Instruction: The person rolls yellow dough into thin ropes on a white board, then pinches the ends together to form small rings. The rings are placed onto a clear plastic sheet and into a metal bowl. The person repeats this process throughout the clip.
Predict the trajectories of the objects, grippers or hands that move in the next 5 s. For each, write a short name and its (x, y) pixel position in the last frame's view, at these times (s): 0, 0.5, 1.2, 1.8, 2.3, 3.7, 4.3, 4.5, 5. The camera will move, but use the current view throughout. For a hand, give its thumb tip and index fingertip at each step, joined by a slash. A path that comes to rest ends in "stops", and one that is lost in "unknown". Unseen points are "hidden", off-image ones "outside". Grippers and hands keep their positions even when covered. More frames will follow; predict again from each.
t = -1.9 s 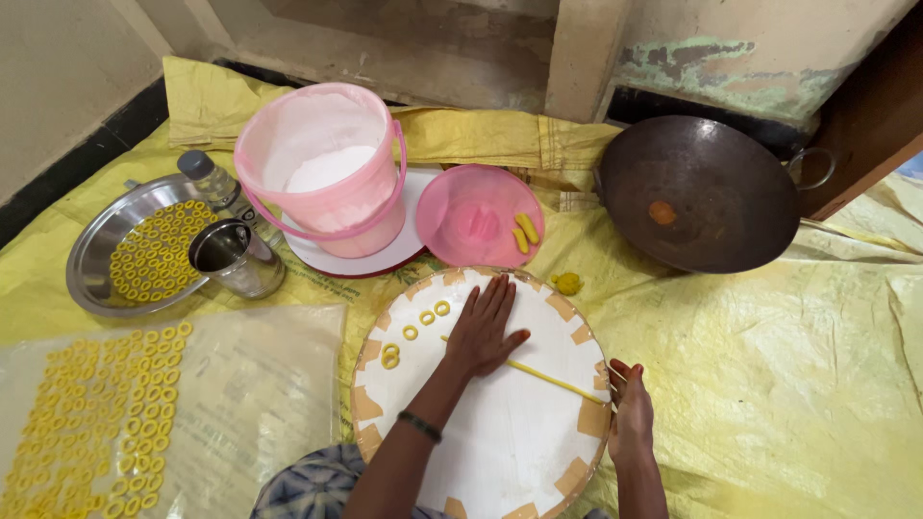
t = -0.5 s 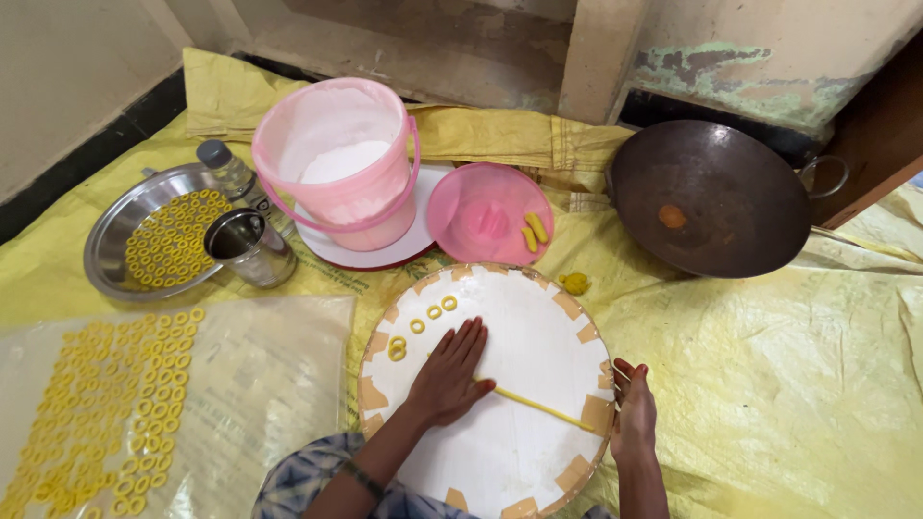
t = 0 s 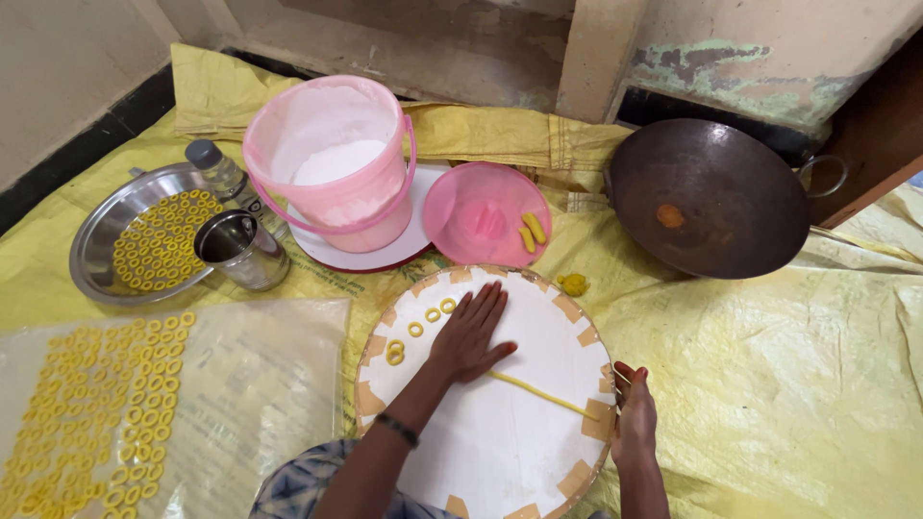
yellow dough rope: (519, 385) (510, 414) (517, 384) (516, 397) (505, 412) (518, 352) (508, 389) (514, 361) (507, 390)
left hand: (516, 344)/(501, 292) (486, 391)/(475, 333) (554, 332)/(530, 280) (543, 349)/(518, 297) (541, 409)/(524, 349) (584, 317)/(553, 271) (599, 408)/(572, 346) (611, 346)/(585, 292) (597, 422)/(581, 363)

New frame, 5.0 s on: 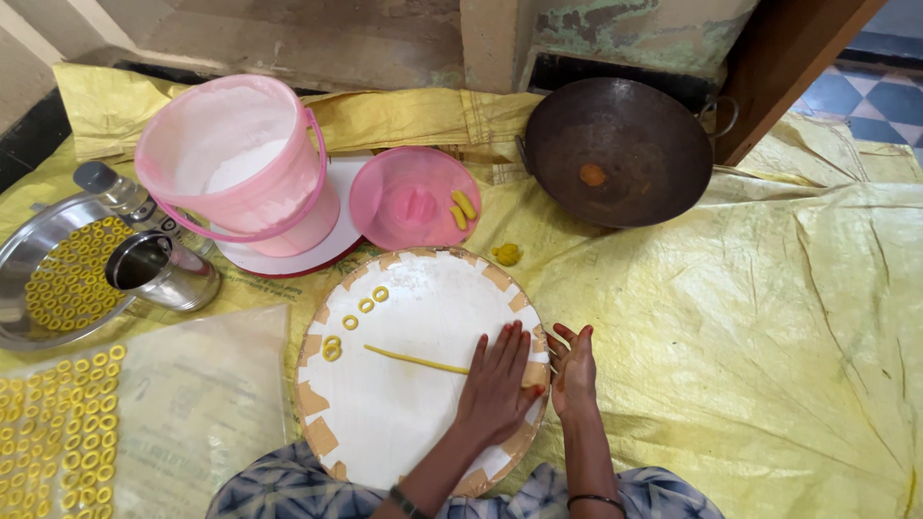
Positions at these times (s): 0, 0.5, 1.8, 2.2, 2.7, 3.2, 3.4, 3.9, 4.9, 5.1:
yellow dough rope: (456, 369) (467, 328) (476, 372) (476, 364) (475, 372) (477, 356) (476, 357) (480, 375) (479, 355) (478, 369)
left hand: (543, 388)/(524, 334) (565, 304)/(537, 259) (405, 361)/(406, 334) (454, 346)/(433, 300) (448, 372)/(429, 322) (472, 324)/(452, 279) (469, 329)/(450, 284) (494, 350)/(468, 301) (506, 309)/(478, 265) (500, 335)/(476, 286)
right hand: (591, 330)/(555, 326) (593, 327)/(558, 325) (531, 398)/(540, 374) (537, 347)/(540, 341) (556, 336)/(555, 332) (563, 337)/(554, 334) (566, 334)/(554, 332) (572, 329)/(560, 324) stops

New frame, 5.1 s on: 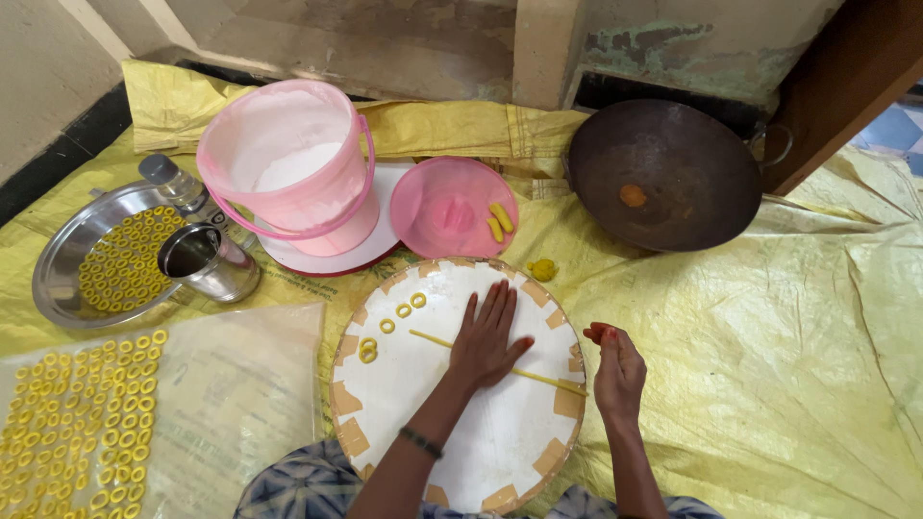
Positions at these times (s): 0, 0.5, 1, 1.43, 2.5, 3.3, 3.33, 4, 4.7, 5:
yellow dough rope: (508, 369) (504, 370) (496, 380) (504, 353) (505, 345) (501, 349) (501, 349) (503, 355) (504, 384) (509, 353)
left hand: (532, 337)/(510, 287) (535, 343)/(511, 293) (545, 393)/(526, 335) (562, 334)/(536, 284) (580, 319)/(551, 271) (582, 324)/(552, 274) (581, 327)/(552, 277) (583, 360)/(560, 308) (542, 406)/(523, 347) (556, 322)/(527, 273)

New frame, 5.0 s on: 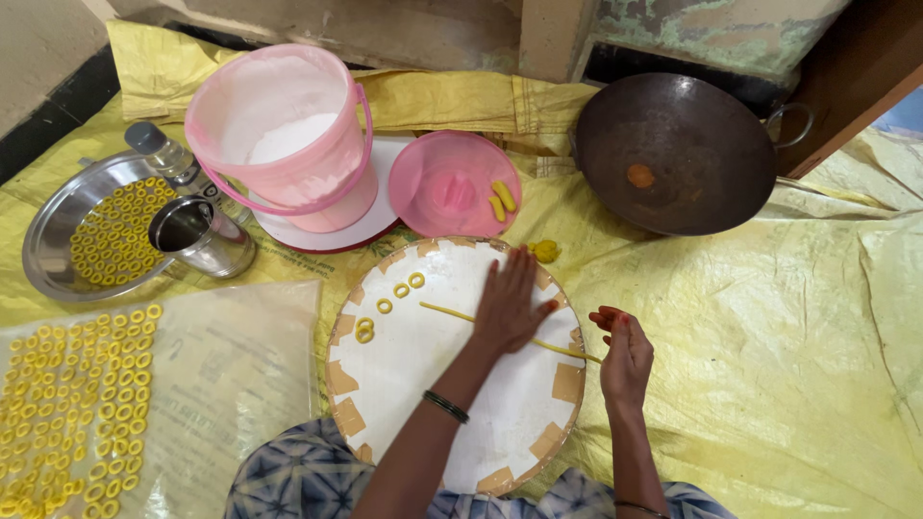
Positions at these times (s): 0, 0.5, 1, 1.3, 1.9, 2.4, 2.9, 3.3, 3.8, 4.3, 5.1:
yellow dough rope: (511, 334) (504, 379) (511, 346) (504, 388) (506, 357) (503, 344) (499, 371) (511, 337) (500, 364) (497, 334) (494, 330)
left hand: (558, 303)/(530, 254) (513, 397)/(492, 336) (515, 324)/(490, 271) (489, 402)/(466, 340) (489, 339)/(466, 288) (497, 306)/(471, 260) (507, 385)/(486, 327) (543, 302)/(513, 253) (531, 378)/(506, 319) (565, 329)/(537, 275) (581, 338)/(557, 279)

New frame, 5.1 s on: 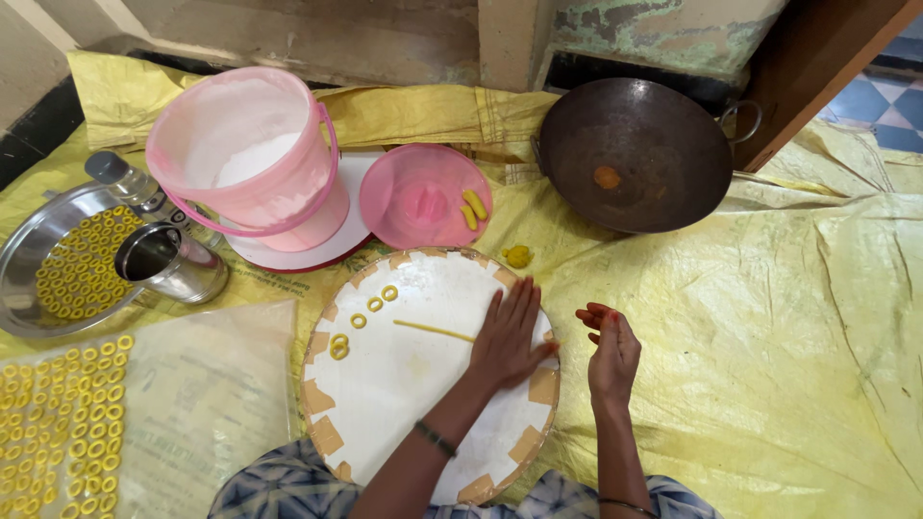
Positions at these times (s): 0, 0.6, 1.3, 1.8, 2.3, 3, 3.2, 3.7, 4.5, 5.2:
yellow dough rope: (473, 340) (484, 336) (488, 348) (480, 371) (488, 353) (494, 373) (491, 372) (484, 370) (520, 370) (522, 369)
left hand: (559, 344)/(532, 285) (574, 326)/(541, 271) (581, 358)/(550, 301) (540, 390)/(513, 326) (537, 307)/(505, 258) (510, 334)/(484, 286) (462, 320)/(448, 284) (414, 356)/(413, 349) (451, 369)/(456, 360) (457, 344)/(471, 353)
right hand: (613, 312)/(588, 306) (614, 309)/(589, 304) (613, 310)/(588, 306) (610, 312)/(587, 308) (611, 315)/(588, 311) (599, 320)/(580, 316) (599, 321)/(579, 319) (513, 341)/(515, 337) (470, 366)/(472, 355) (478, 358)/(474, 353)

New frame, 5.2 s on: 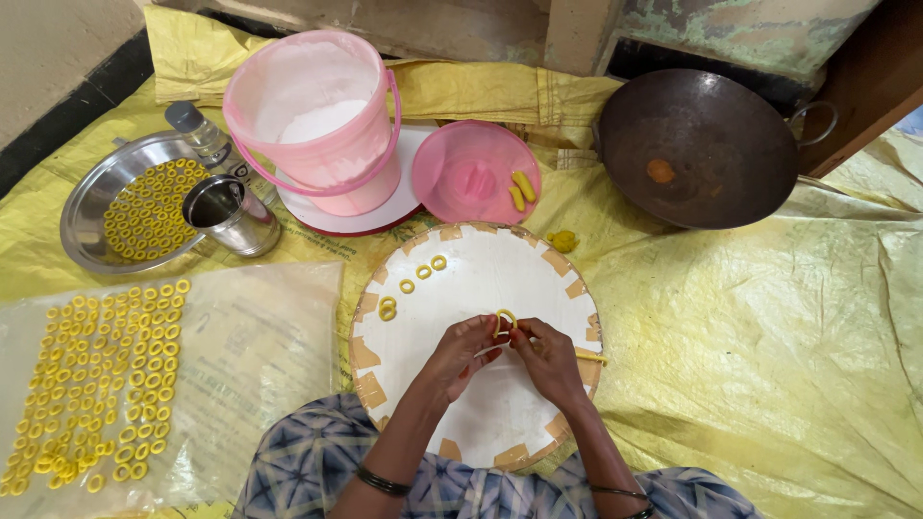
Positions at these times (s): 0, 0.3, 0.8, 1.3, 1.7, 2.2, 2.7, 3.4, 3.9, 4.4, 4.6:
yellow dough rope: (555, 346) (555, 345) (555, 347) (566, 350) (573, 350) (581, 354) (589, 358) (590, 359) (592, 357) (532, 342) (526, 340)
small yellow dough ring: hidden hidden hidden hidden (508, 328) (501, 324) (489, 322) (483, 315) (415, 299) stops
left hand: (493, 316)/(506, 326) (496, 327)/(503, 328) (491, 314)/(498, 316) (501, 325)/(507, 318) (499, 336)/(507, 327) (497, 332)/(495, 327) (484, 325)/(492, 316) (478, 317)/(488, 313) (410, 306)/(414, 304) (509, 340)/(513, 312) (514, 333)/(526, 307)
right hand: (513, 332)/(508, 328) (513, 331)/(508, 328) (511, 333)/(504, 330) (507, 340)/(502, 339) (511, 342)/(504, 347) (522, 335)/(511, 345) (528, 330)/(518, 341) (529, 332)/(519, 341) (530, 332)/(520, 340) (538, 314)/(515, 324) (544, 310)/(523, 304)

